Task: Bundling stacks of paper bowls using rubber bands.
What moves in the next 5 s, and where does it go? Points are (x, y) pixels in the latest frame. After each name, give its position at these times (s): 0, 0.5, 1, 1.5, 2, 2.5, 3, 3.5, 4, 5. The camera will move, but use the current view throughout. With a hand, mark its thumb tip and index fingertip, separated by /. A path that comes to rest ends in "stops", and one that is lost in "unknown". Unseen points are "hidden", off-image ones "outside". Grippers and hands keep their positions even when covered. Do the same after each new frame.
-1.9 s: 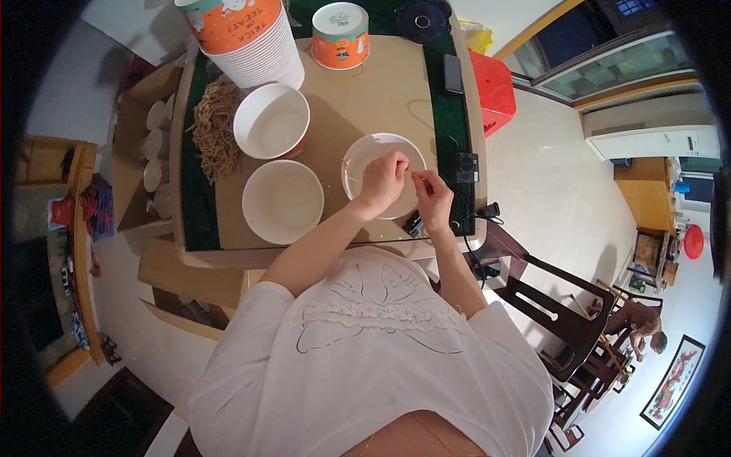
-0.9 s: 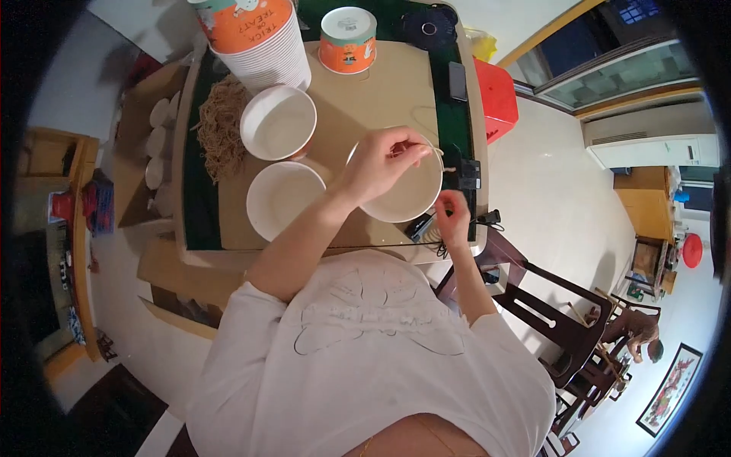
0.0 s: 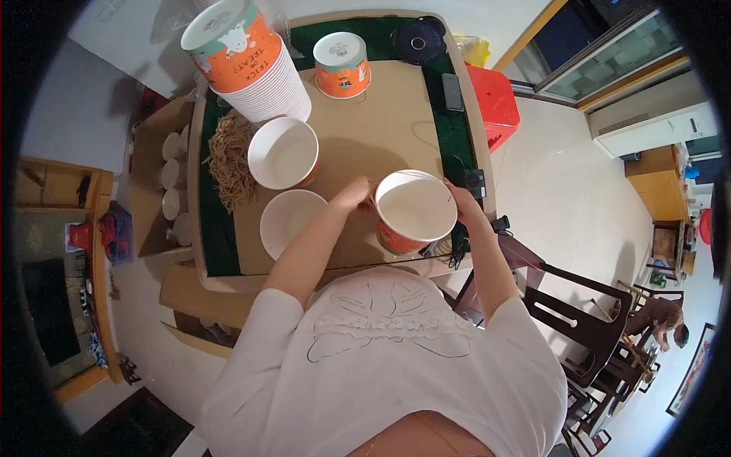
orange and white paper bucket: (413, 213) (408, 197) (406, 211) (409, 199) (365, 49) (333, 48) (339, 73) stops
orange and white paper bucket: (292, 224) (292, 224) (292, 224) (292, 224) (292, 224) (292, 224) (292, 224) (292, 224) (357, 205) (366, 190)
brown twine handle: (411, 173) (393, 165) hidden hidden hidden hidden hidden hidden hidden hidden
left hand: (383, 183)/(381, 197) (379, 165)/(387, 180) (391, 166)/(396, 188) (384, 165)/(384, 174) (383, 74)/(358, 40) (361, 82)/(353, 47) (345, 129)/(339, 97) (261, 205)/(246, 196) (260, 203)/(257, 201) (147, 141)/(151, 139)
right hand: (442, 181)/(432, 192) (449, 165)/(439, 185) (430, 169)/(429, 180) (439, 174)/(435, 189) (393, 39)/(381, 35) (345, 26)/(336, 27) (378, 46)/(365, 32) (350, 98)/(341, 90) (391, 188)/(389, 180) (390, 172)/(383, 165)

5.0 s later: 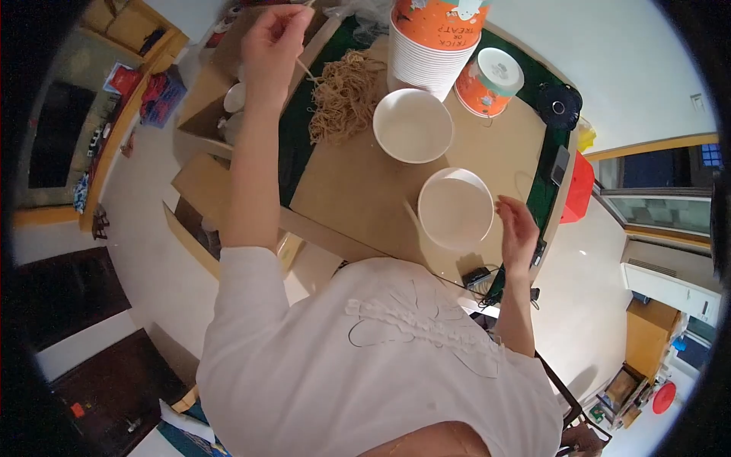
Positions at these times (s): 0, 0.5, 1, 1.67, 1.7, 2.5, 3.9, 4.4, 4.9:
orange and white paper bucket: (456, 209) (456, 209) (456, 209) (456, 209) (456, 209) (456, 209) (454, 189) (450, 187) (455, 198)
piece of brown twine: (304, 66) (436, 220) (428, 268) (434, 268) (433, 268) (441, 272) (447, 246) (449, 247) (443, 253)
left hand: (309, 21)/(312, 23) (420, 239)/(418, 235) (414, 255)/(411, 256) (430, 266)/(428, 265) (431, 268)/(428, 266) (426, 266)/(427, 263) (460, 221)/(471, 215) (465, 217)/(464, 218) (461, 215)/(461, 215)
right hand: (503, 208)/(500, 198) (457, 216)/(449, 217) (456, 255)/(447, 270) (437, 255)/(426, 262) (440, 253)/(429, 258) (466, 244)/(460, 245) (468, 227)/(462, 229) (470, 236)/(463, 239) (473, 229)/(473, 229)

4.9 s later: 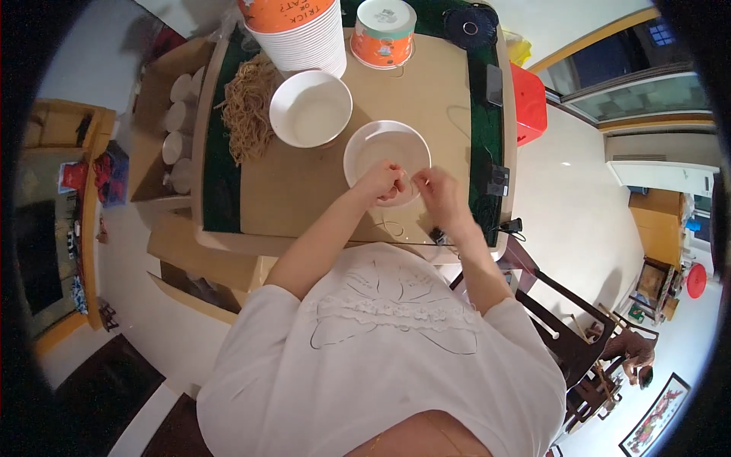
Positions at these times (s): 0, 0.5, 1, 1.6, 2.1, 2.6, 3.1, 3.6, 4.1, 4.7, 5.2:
orange and white paper bucket: (387, 160) (389, 164) (387, 139) (418, 157) (394, 156) (376, 166) (371, 168) stops
piece of brown twine: (394, 219) (412, 199) (392, 214) (416, 187) (407, 188) (394, 199) (399, 192) (396, 191) (400, 192) (395, 193) (393, 192)
left hand: (401, 175)/(402, 175) (406, 218)/(405, 209) (399, 185)/(403, 185) (405, 210)/(403, 203) (393, 205)/(387, 202) (387, 173)/(382, 182) (403, 187)/(398, 190) (402, 184)/(394, 188) (389, 202)/(379, 198) (386, 180)/(387, 181) (386, 182)/(387, 177)
right hand: (412, 186)/(413, 185) (415, 175)/(418, 173) (405, 170)/(411, 168) (412, 182)/(414, 176) (414, 182)/(413, 178) (403, 183)/(405, 178) (406, 173)/(405, 172) (406, 178)/(403, 174) (403, 172)/(408, 175) (401, 184)/(402, 182) (401, 178)/(402, 177)

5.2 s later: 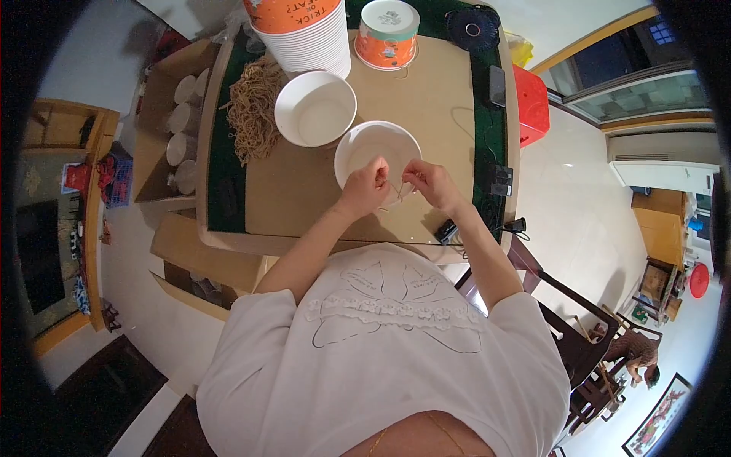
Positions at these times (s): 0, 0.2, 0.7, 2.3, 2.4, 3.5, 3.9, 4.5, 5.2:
left hand: (390, 181)/(392, 177) (393, 186)/(383, 182) (397, 192)/(393, 186) (403, 193)/(400, 192) (402, 190)/(399, 191) (397, 183)/(401, 188) (398, 191)/(401, 193) (396, 193)/(400, 193) (387, 185)/(390, 187)
right hand: (405, 177)/(406, 177) (406, 175)/(407, 175) (405, 178)/(407, 176) (409, 190)/(412, 187) (408, 190)/(411, 187) (409, 197)/(409, 188) (409, 199)/(407, 190) (407, 193)/(409, 192) (403, 197)/(405, 192)

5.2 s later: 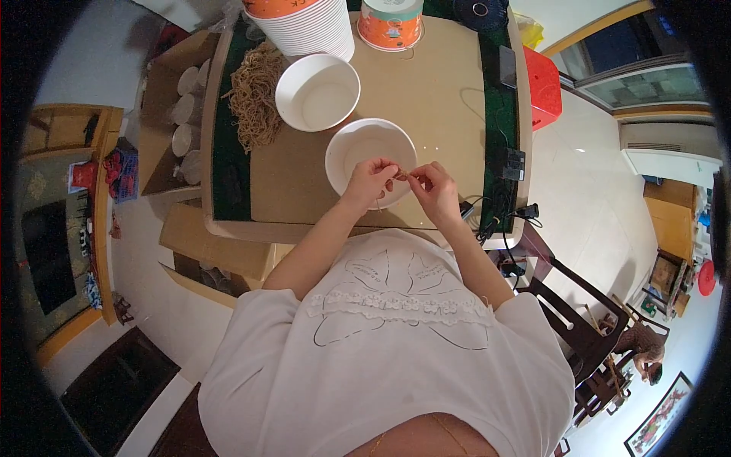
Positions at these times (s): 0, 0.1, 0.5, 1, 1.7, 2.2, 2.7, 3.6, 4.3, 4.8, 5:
right hand: (411, 181)/(414, 176) (411, 181)/(414, 176) (411, 181)/(413, 177) (411, 182)/(415, 171) (421, 174)/(423, 169) (415, 171)/(416, 166) (417, 174)/(420, 168) (415, 175)/(417, 170) (414, 174)/(415, 167) (419, 168)/(417, 163) (427, 162)/(426, 155)

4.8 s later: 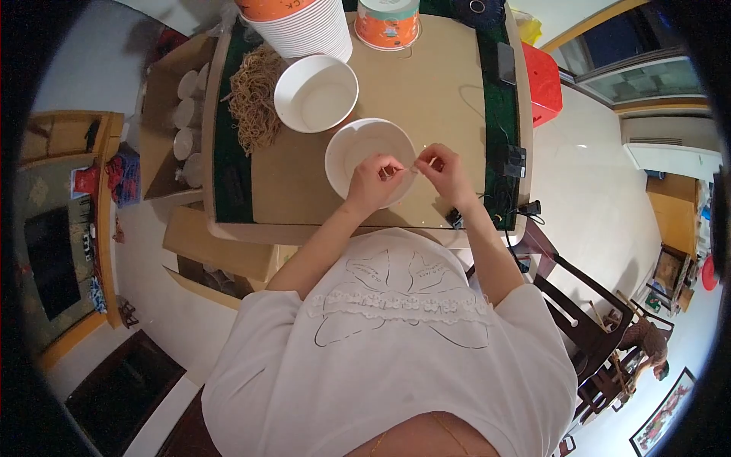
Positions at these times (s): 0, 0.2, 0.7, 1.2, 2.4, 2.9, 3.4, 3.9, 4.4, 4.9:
right hand: (418, 167)/(416, 161) (427, 160)/(425, 153) (420, 166)/(419, 163) (416, 172)/(409, 167) (412, 162)/(412, 158) (414, 143)/(406, 137) (401, 153)/(392, 151) (403, 152)/(397, 149) (401, 155)/(400, 152) (403, 165)/(405, 160)

